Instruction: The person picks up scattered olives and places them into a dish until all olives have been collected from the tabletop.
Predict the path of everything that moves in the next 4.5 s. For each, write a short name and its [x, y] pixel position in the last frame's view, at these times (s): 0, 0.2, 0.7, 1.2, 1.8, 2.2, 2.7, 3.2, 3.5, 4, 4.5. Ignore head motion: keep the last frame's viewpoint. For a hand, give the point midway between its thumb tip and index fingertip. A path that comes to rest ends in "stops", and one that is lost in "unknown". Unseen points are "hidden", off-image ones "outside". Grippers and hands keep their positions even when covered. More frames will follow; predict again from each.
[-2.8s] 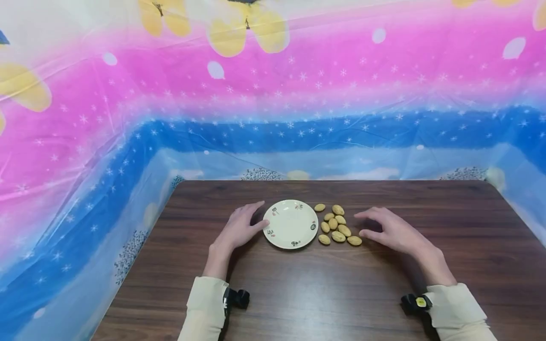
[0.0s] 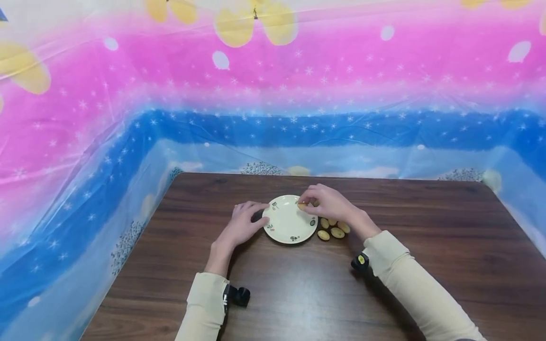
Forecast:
yellow olive: [344, 226] [344, 226] [344, 226] [344, 226] [344, 226] [344, 226] [344, 226] [345, 227] [345, 228] [343, 222] [332, 216]
right hand: [294, 205] [289, 206] [288, 205] [304, 207] [321, 215] [330, 219] [335, 224] [337, 226] [338, 225] [337, 220] [325, 214]

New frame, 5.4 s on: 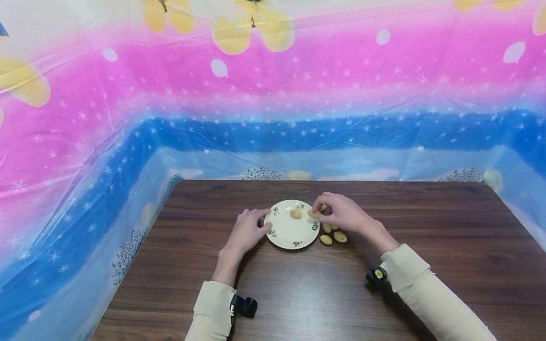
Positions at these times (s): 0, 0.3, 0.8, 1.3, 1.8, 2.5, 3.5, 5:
yellow olive: [341, 220] [341, 220] [341, 220] [341, 220] [341, 220] [341, 220] [342, 219] [330, 216]
right hand: [308, 213] [305, 211] [300, 212] [308, 211] [318, 212] [328, 215] [333, 217] [322, 214]

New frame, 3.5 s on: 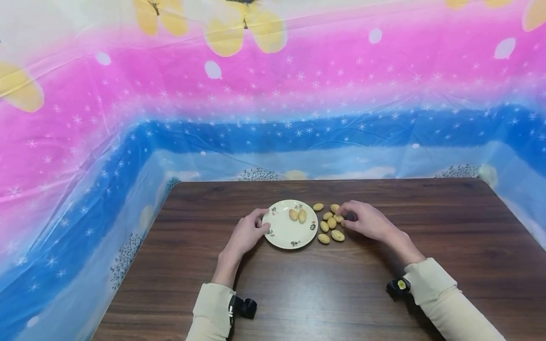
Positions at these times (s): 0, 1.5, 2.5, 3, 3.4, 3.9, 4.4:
yellow olive: [339, 218] [326, 215] [308, 218] [302, 232] stops
right hand: [330, 216] [319, 213] [301, 216] [305, 215] [316, 211] [322, 206] [323, 205]

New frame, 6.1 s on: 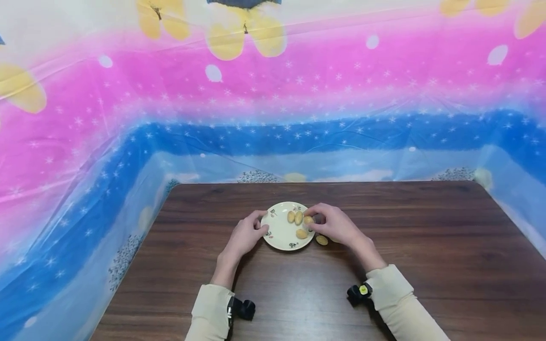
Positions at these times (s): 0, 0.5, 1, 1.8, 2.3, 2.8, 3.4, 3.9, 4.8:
yellow olive: [336, 237] [336, 237] [336, 237] [336, 237] [335, 237] [328, 232] [308, 233] [295, 230] [291, 236]
right hand: [299, 218] [296, 222] [311, 220] [322, 229] [324, 234] [316, 229] [297, 230] [286, 229] [286, 225]

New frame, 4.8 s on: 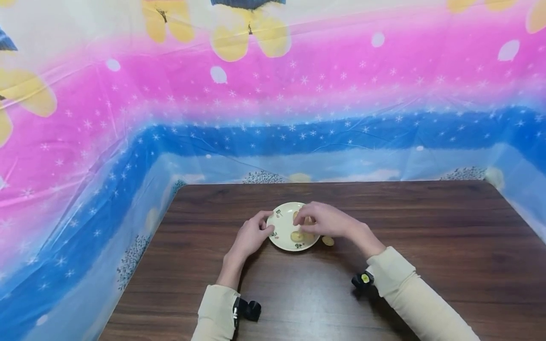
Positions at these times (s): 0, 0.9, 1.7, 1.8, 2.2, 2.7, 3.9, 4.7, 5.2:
yellow olive: [322, 209] [322, 209] [321, 209] [321, 209] [317, 209] [304, 219] [297, 229] stops
right hand: [291, 225] [310, 206] [310, 207] [310, 206] [306, 207] [294, 216] [289, 222] [312, 220] [319, 220]

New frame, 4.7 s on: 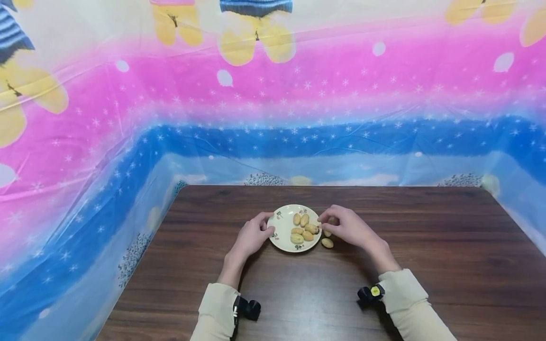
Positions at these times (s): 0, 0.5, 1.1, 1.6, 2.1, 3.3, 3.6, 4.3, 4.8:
yellow olive: hidden hidden [336, 229] [335, 226] [324, 223] [313, 219] stops
right hand: [312, 222] [319, 222] [324, 226] [323, 224] [314, 219] [310, 211] [317, 211] [321, 217] [318, 213]

